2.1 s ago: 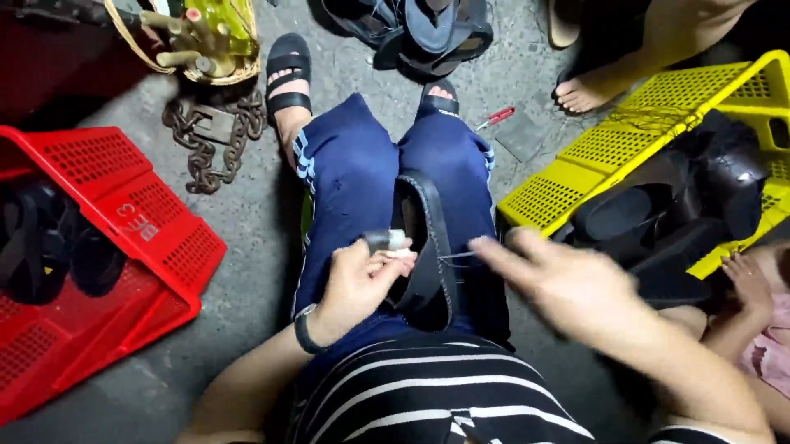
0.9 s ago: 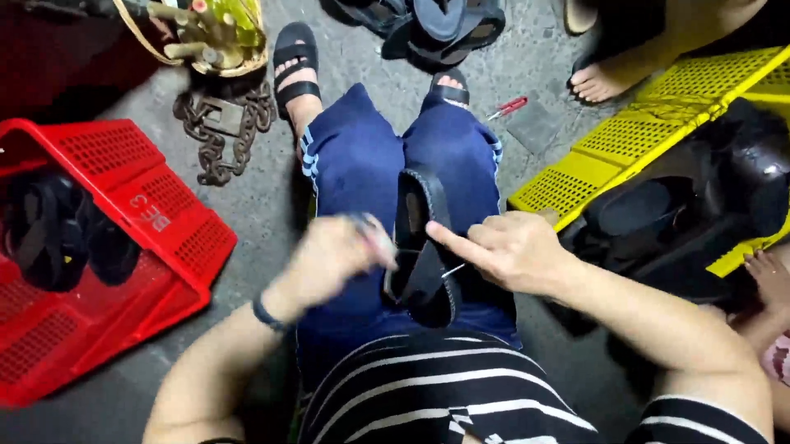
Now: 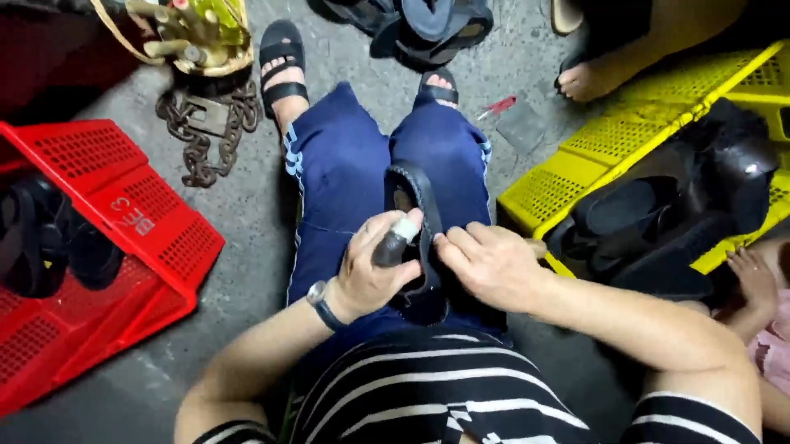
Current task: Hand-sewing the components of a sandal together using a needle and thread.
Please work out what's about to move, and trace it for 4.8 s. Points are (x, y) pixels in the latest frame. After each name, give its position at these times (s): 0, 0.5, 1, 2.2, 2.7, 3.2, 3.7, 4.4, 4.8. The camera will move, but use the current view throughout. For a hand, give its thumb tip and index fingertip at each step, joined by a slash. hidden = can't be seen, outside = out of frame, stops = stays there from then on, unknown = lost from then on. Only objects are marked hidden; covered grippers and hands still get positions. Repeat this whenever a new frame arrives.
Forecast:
wooden-handled sewing awl: (496, 249) (476, 248) hidden (488, 278) (488, 265) (489, 250) (501, 249) (481, 252) (526, 263)
thin sewing thread: (336, 231) (393, 246) (456, 263) (460, 268) (400, 244) hidden hidden (422, 249) (459, 253)
left hand: (428, 256)/(416, 221) (412, 263)/(409, 249) (411, 261)/(408, 271) (413, 256)/(410, 257) (228, 205)/(213, 194) (383, 246)/(390, 258) (416, 262)/(404, 236) (399, 260)/(409, 251) (406, 263)/(419, 230)
right hand: (454, 259)/(432, 237) (460, 256)/(439, 237) (464, 295)/(450, 288) (464, 266)/(457, 254) (574, 207)/(573, 181) (465, 256)/(424, 234) (471, 257)/(436, 235) (457, 256)/(445, 235) (545, 288)/(485, 242)

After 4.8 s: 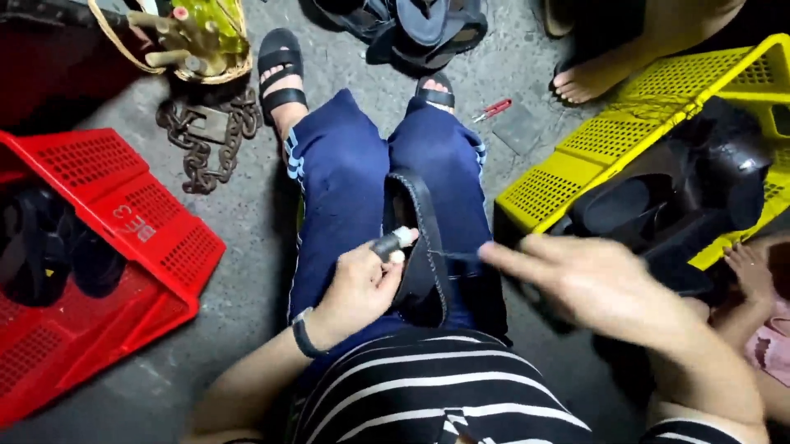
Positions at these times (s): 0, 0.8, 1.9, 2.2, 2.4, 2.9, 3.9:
black sandal with stitched edge: (417, 250) (422, 251) (417, 253) (412, 254) (417, 250) (413, 250) (456, 246)
wooden-handled sewing awl: (518, 265) (491, 270) (494, 243) (495, 246) (502, 241) (489, 242) (524, 265)
thin sewing thread: (452, 255) (456, 254) (399, 250) (366, 236) (326, 242) stops
left hand: (400, 266)/(412, 233) (409, 255)/(408, 257) (365, 229)/(371, 247) (306, 190)/(289, 198) (414, 265)/(406, 235) (434, 264)/(412, 214) (480, 293)/(463, 258)
right hand: (538, 289)/(478, 245) (473, 270)/(471, 264) (465, 245)/(423, 226) (460, 254)/(435, 223) (472, 255)/(437, 233) (448, 247)/(431, 236) (506, 264)/(496, 252)

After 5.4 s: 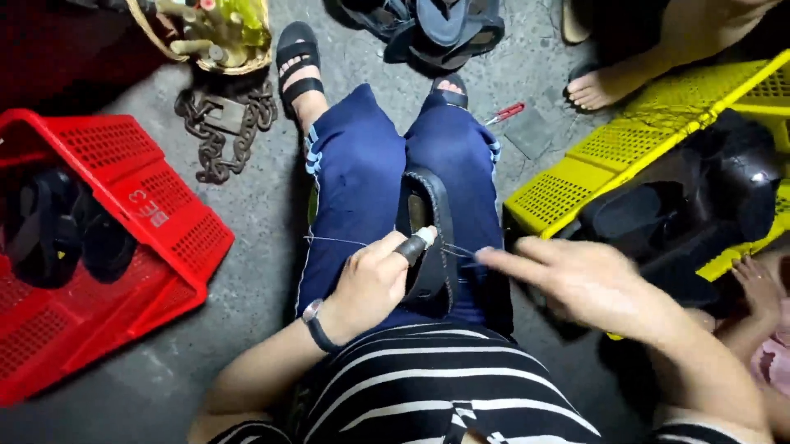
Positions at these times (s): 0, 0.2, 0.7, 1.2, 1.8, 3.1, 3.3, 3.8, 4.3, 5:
wooden-handled sewing awl: (516, 261) (513, 260) (507, 254) (499, 248) (505, 243) (477, 249) (482, 250) hidden hidden (493, 243)
thin sewing thread: (452, 249) (453, 253) (415, 242) (410, 249) hidden (412, 256) (426, 244) (454, 251) (376, 227) (370, 216)
left hand: (407, 259)/(416, 257) (415, 258)/(406, 268) (355, 227)/(347, 233) (414, 266)/(384, 272) (417, 266)/(416, 247) (416, 272)/(410, 260) (419, 252)/(409, 253) (406, 259)/(402, 269) (248, 197)/(254, 179) (310, 168)/(315, 193)
right hand: (550, 298)/(485, 253) (463, 285)/(452, 281) (572, 259)/(567, 254) (470, 247)/(437, 225) (477, 251)/(430, 236) (460, 253)/(443, 233) (457, 255)/(445, 239) (472, 288)/(453, 284) (624, 220)/(663, 194) (461, 247)/(449, 227)

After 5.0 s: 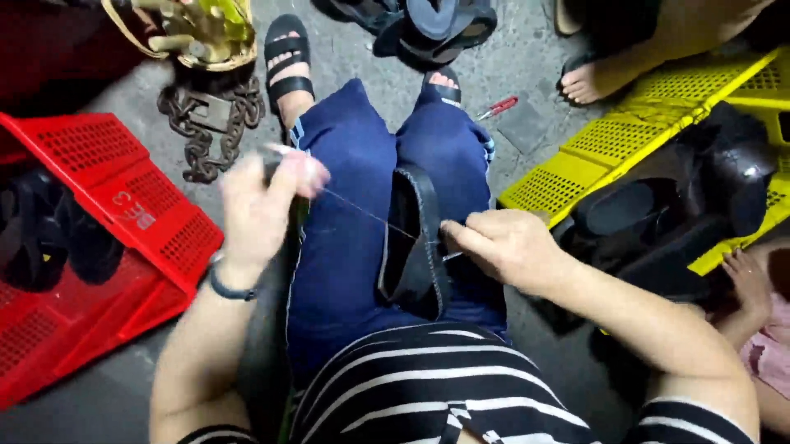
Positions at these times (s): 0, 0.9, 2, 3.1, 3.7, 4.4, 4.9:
black sandal with stitched edge: (415, 242) (418, 236) (421, 235) (415, 238) (420, 232) (421, 238) (430, 231)
wooden-handled sewing awl: (491, 244) (494, 236) hidden (490, 225) (521, 241) (472, 239) (497, 231)
thin sewing thread: (368, 213) (351, 191) (448, 243) (400, 226) (409, 229) (420, 234) (460, 227)
left hand: (309, 163)/(312, 188) (443, 251)/(422, 211) (397, 246)/(401, 254) (361, 191)/(368, 201) (428, 237)/(429, 210) (418, 244)/(408, 242) (401, 250)/(401, 245)
right hand: (459, 247)/(448, 226) (452, 244)/(434, 225) (461, 262)/(453, 250) (463, 230)/(422, 212) (477, 247)/(442, 217) (461, 244)/(439, 222) (464, 257)/(455, 244)

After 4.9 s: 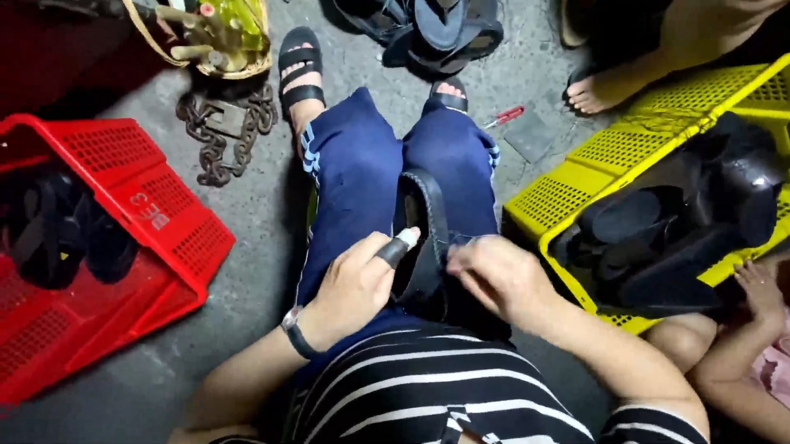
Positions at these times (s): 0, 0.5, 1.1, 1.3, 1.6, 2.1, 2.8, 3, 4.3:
black sandal with stitched edge: (423, 244) (408, 248) (407, 257) (410, 253) (410, 251) (415, 250) (415, 250) (422, 249) (410, 255)
wooden-handled sewing awl: (490, 244) (515, 236) (486, 252) (500, 241) (512, 241) (465, 248) hidden hidden (485, 250)
thin sewing thread: (454, 239) (388, 235) (370, 228) (356, 224) (334, 219) (405, 258) (436, 252) (443, 255) (409, 242)
left hand: (396, 262)/(396, 258) (334, 226)/(325, 208) (330, 196)/(317, 206) (399, 247)/(402, 229) (424, 251)/(410, 232) (407, 281)/(400, 268) (394, 254)/(403, 250) (399, 252)/(399, 263) (373, 244)/(369, 235)
right hand: (459, 269)/(449, 256) (516, 245)/(520, 215) (457, 254)/(430, 224) (462, 249)/(431, 229) (470, 249)/(433, 230) (449, 253)/(438, 235) (496, 297)/(454, 273) (452, 287)/(440, 279) (471, 243)/(455, 209)

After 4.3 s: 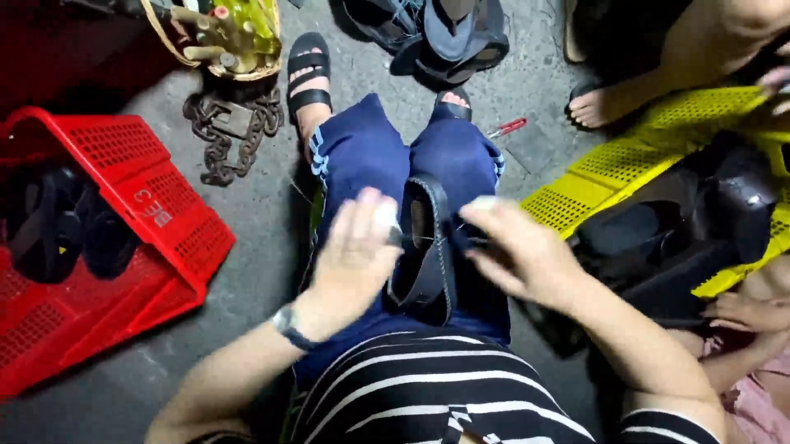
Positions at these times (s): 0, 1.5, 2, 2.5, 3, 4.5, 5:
wooden-handled sewing awl: (496, 250) (500, 241) (492, 240) (475, 241) (487, 246) (494, 255) (484, 251)
thin sewing thread: (422, 238) (386, 228) (380, 224) (375, 221) hidden hidden (424, 238)
left hand: (386, 238)/(383, 229) (335, 237)/(337, 198) (444, 260)/(408, 242) (292, 196)/(293, 181) (423, 253)/(403, 264) (450, 257)/(440, 218) (420, 267)/(409, 247)
right hand: (482, 243)/(469, 208) (477, 248)/(449, 223) (460, 243)/(444, 231) (458, 244)/(448, 229) (459, 248)/(445, 230) (487, 268)/(465, 237) (454, 258)/(448, 253)

